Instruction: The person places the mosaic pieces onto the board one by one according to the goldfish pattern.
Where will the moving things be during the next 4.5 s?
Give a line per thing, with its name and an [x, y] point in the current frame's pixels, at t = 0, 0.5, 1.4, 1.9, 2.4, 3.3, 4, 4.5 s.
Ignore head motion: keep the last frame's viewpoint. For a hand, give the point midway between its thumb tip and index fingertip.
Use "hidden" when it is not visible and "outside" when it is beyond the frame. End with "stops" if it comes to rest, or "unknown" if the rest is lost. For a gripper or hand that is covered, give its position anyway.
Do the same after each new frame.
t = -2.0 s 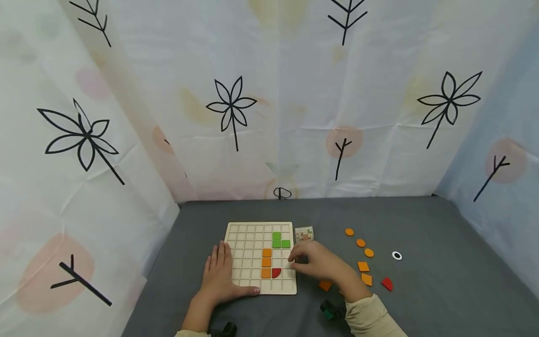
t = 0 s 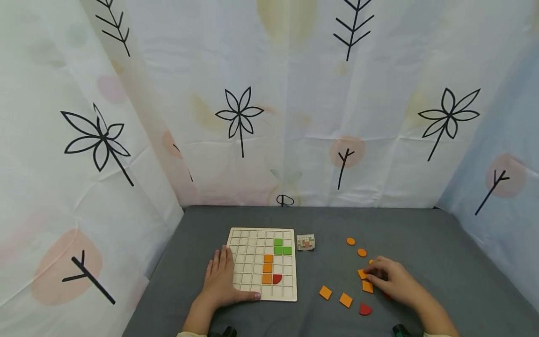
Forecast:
orange square tile: [362, 274] [361, 273] [317, 250] [272, 257] [261, 261] stops
right hand: [364, 278] [361, 281] [318, 258] [272, 264] [260, 267] [257, 262] [277, 261] [314, 265]

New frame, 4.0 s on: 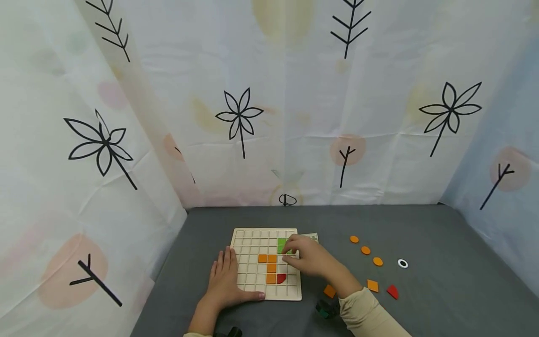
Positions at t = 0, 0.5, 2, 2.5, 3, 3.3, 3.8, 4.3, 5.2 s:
orange square tile: [329, 291] [329, 291] [306, 279] [269, 268] [260, 268] stops
right hand: [281, 261] [318, 264] [303, 285] [266, 273] [258, 272] [258, 273] [259, 273] [258, 273] [290, 265]

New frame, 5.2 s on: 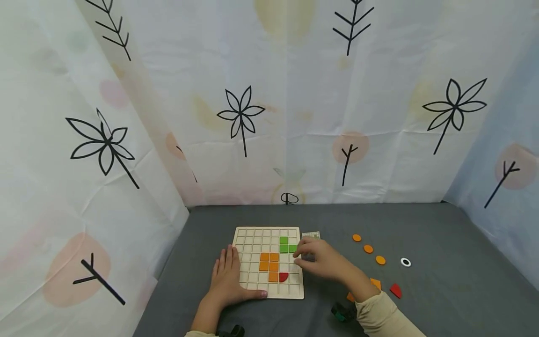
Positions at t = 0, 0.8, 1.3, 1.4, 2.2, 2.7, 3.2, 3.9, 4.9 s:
orange square tile: [376, 284] [374, 284] [376, 287] [376, 287] [356, 273] [298, 264] [265, 269] [263, 275] [261, 277]
right hand: [292, 264] [374, 286] [378, 294] [378, 295] [358, 282] [300, 271] [267, 277] [262, 281] [263, 283]

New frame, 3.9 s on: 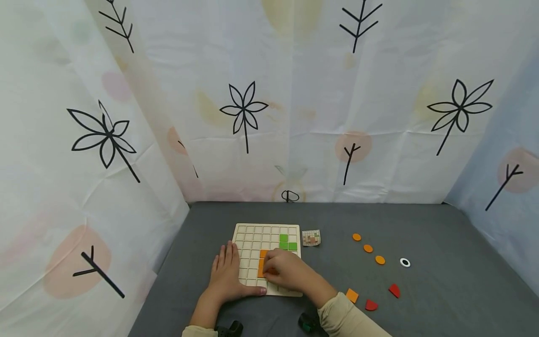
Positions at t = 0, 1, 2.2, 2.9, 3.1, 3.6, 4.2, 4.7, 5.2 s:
orange square tile: [352, 295] [352, 295] [352, 295] [352, 294] [352, 296] [353, 291] [354, 292] [345, 283] [295, 264]
right hand: [262, 278] [262, 280] [343, 282] [348, 296] [349, 299] [349, 293] [350, 294] [341, 287] [293, 269]

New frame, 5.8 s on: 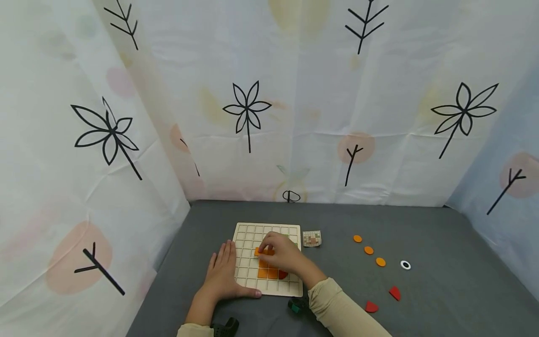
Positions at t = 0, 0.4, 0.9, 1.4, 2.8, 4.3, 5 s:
white and black round eye piece: [406, 265] [406, 265] [406, 265] [406, 265] [407, 265] [386, 256] [319, 244]
right hand: [257, 257] [253, 257] [254, 259] [265, 259] [408, 265] [380, 260] [316, 247]

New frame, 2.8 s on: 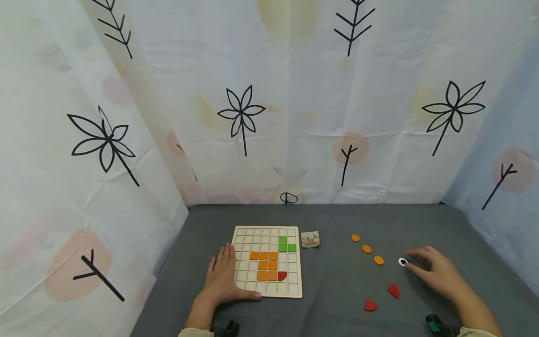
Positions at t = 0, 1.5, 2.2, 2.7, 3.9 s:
white and black round eye piece: [403, 262] [383, 254] [316, 244] [276, 255] [254, 264]
right hand: [405, 262] [378, 259] [313, 247] [270, 259] [250, 269]

